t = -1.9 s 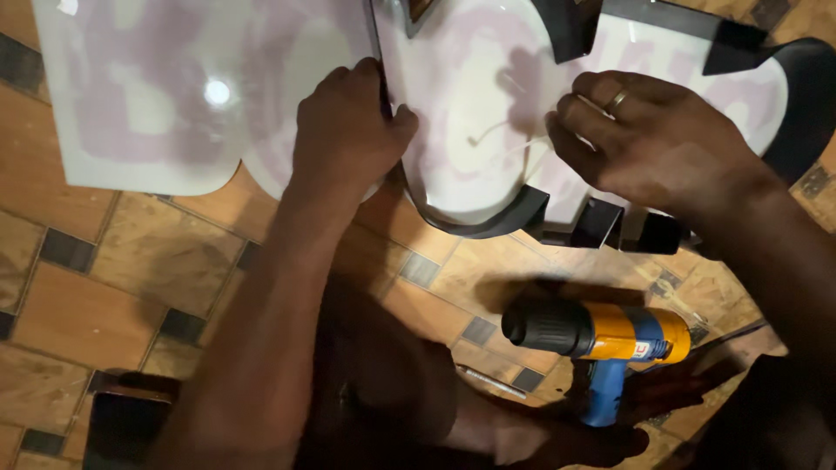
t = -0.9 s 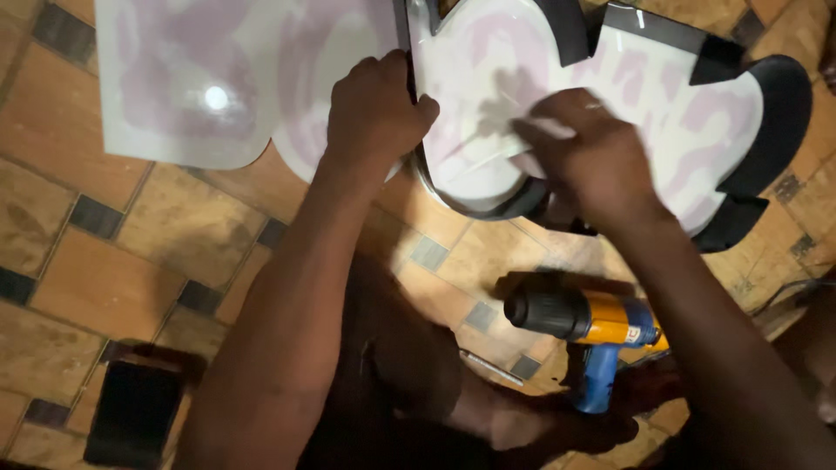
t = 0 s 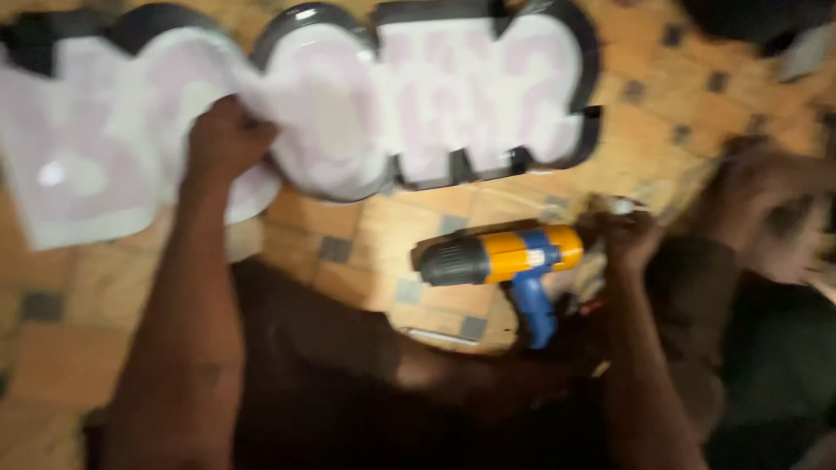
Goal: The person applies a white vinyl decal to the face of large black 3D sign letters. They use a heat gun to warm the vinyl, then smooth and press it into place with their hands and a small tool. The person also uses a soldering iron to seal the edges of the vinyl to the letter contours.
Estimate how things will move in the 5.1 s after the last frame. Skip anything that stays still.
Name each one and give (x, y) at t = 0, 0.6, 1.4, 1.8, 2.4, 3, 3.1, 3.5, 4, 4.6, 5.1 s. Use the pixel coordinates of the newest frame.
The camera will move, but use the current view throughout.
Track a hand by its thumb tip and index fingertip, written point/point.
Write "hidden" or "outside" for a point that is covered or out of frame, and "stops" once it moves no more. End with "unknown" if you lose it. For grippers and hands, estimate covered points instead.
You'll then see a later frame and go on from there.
left hand: (276, 126)/(251, 116) (297, 114)/(274, 98) (297, 107)/(277, 90) (292, 101)/(271, 88) (281, 89)/(225, 77) (367, 157)/(324, 123) (376, 208)/(342, 170) (357, 251)/(337, 203) (356, 242)/(345, 192) stops
right hand: (608, 206)/(618, 207) (611, 245)/(643, 224) (348, 241)/(360, 165) (345, 243)/(359, 164) (344, 240)/(358, 165) (370, 233)/(364, 169) (371, 225)/(359, 162) (364, 229)/(358, 160) (367, 233)/(358, 162) stops

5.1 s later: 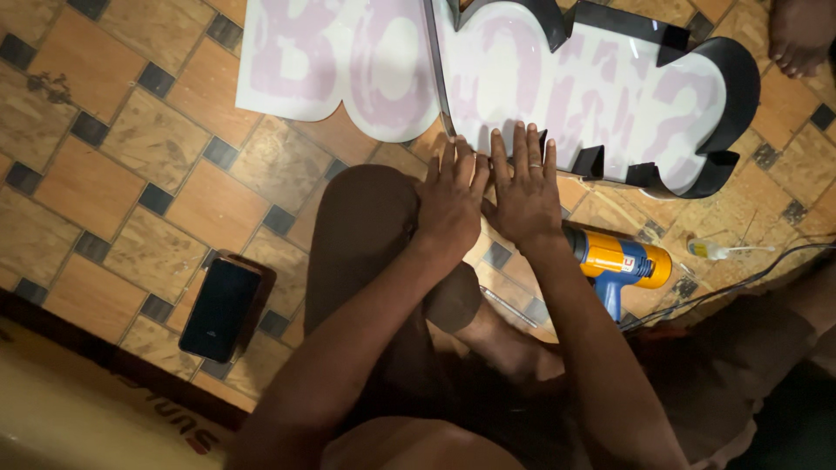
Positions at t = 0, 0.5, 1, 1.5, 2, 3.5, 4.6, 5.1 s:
white ROOMS sign with black edging: (490, 76) (490, 76) (490, 76) (490, 76) (490, 76) (580, 105) (579, 112) (579, 112)
left hand: (472, 195)/(476, 156) (468, 198)/(478, 154) (464, 206)/(479, 157) (460, 206)/(478, 153) (456, 208)/(477, 155) (372, 112)/(367, 105) (389, 216)/(382, 176) (388, 269)/(379, 219)
right hand: (477, 197)/(498, 131) (475, 198)/(499, 133) (487, 200)/(521, 132) (684, 233)/(735, 179) (668, 256)/(700, 205) (663, 201)/(691, 156) (590, 310)/(599, 298) (591, 309)/(600, 297)

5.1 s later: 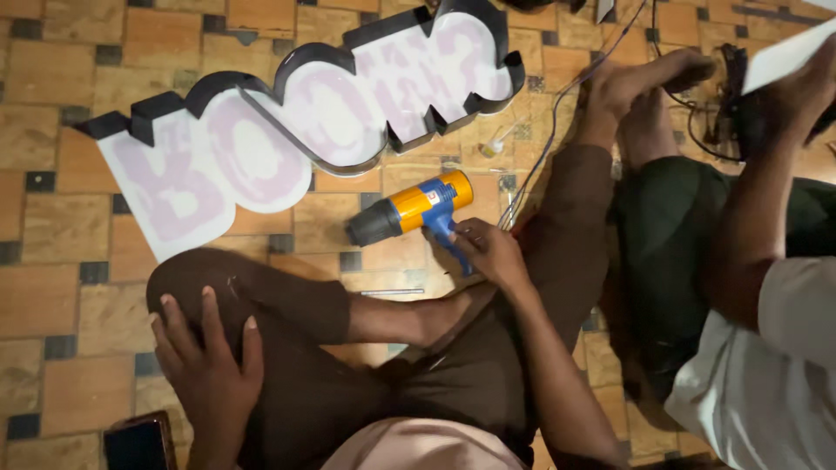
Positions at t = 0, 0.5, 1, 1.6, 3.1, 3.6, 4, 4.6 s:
left hand: (252, 325)/(209, 291) (252, 322)/(210, 289) (253, 321)/(210, 290) (251, 302)/(215, 270) (247, 304)/(213, 275) (248, 302)/(212, 273) (249, 297)/(215, 270) (251, 296)/(217, 266)
right hand: (456, 239)/(459, 226) (463, 227)/(464, 223) (624, 198)/(669, 192) (806, 88)/outside (819, 120)/outside (819, 145)/outside (802, 157)/outside (787, 185)/(809, 169)

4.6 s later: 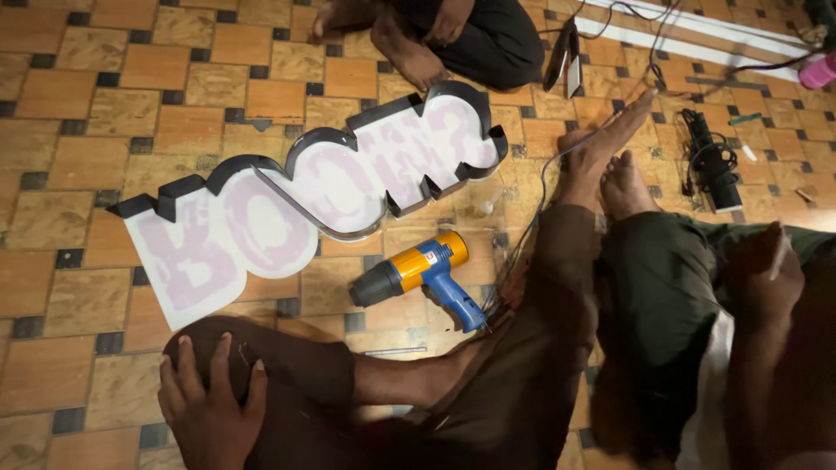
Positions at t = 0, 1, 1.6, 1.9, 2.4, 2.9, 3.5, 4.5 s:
black corded flat iron: hidden (394, 183) (394, 193) (399, 201) (355, 192) (325, 186) (304, 193) (301, 190)
left hand: (258, 364)/(227, 336) (320, 230)/(289, 174) (382, 264)/(387, 239) (371, 264)/(371, 229) (285, 208)/(293, 191) (313, 243)/(318, 198) (311, 238)/(320, 220) (318, 241)/(320, 223)
right hand: (763, 235)/(780, 219) (406, 207)/(404, 157) (406, 191)/(421, 157) (384, 216)/(393, 184) (337, 206)/(352, 174) (303, 204)/(326, 175) (286, 220)/(298, 185) (289, 221)/(291, 194)

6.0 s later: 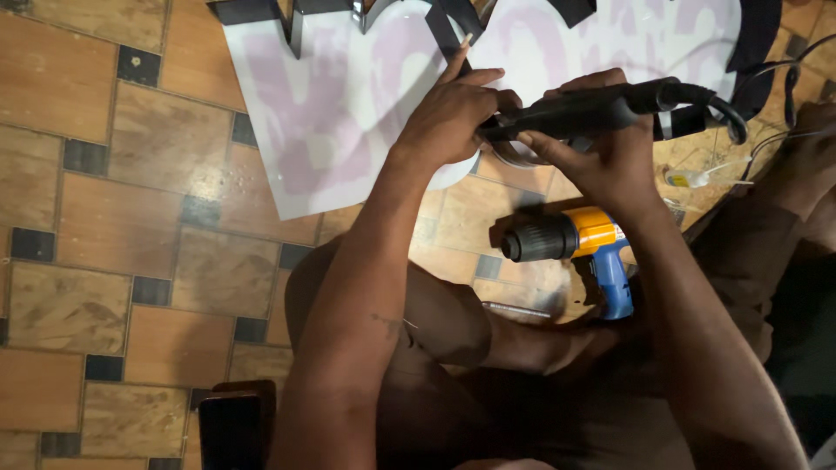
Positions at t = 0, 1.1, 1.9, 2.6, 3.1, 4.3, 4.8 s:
black corded flat iron: (575, 112) (557, 101) (539, 98) stops
right hand: (526, 141)/(565, 95) (512, 132)/(544, 91) (504, 127)/(532, 95) stops

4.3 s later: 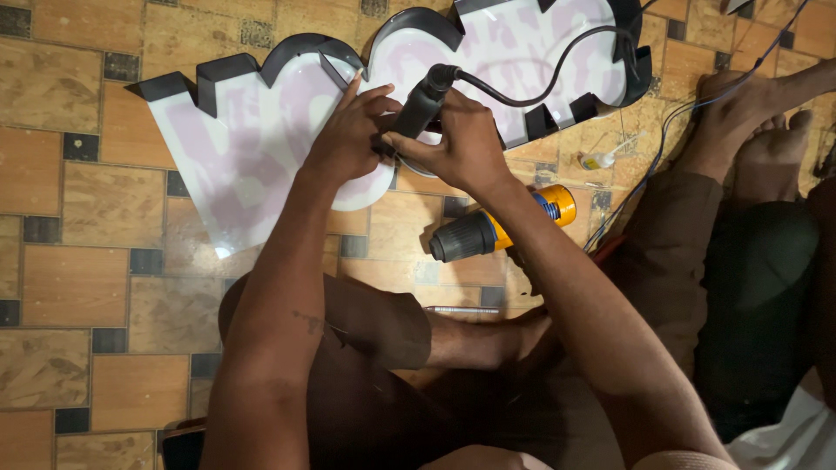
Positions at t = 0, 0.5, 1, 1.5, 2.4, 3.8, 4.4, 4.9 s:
black corded flat iron: (417, 111) (417, 110) (419, 109) (418, 109) (427, 112) (421, 114) (415, 114) (396, 108)
left hand: (392, 155)/(407, 127) (388, 152)/(408, 127) (392, 155)/(405, 132) (392, 153)/(404, 132) (395, 149)/(406, 130) (388, 156)/(403, 136) (376, 136)/(395, 98) (329, 154)/(315, 133)
right hand: (392, 142)/(413, 115) (392, 143)/(412, 116) (389, 143)/(413, 115) (389, 143)/(413, 116) (398, 140)/(417, 115) (383, 157)/(412, 130) (381, 150)/(407, 120) (378, 150)/(404, 115)

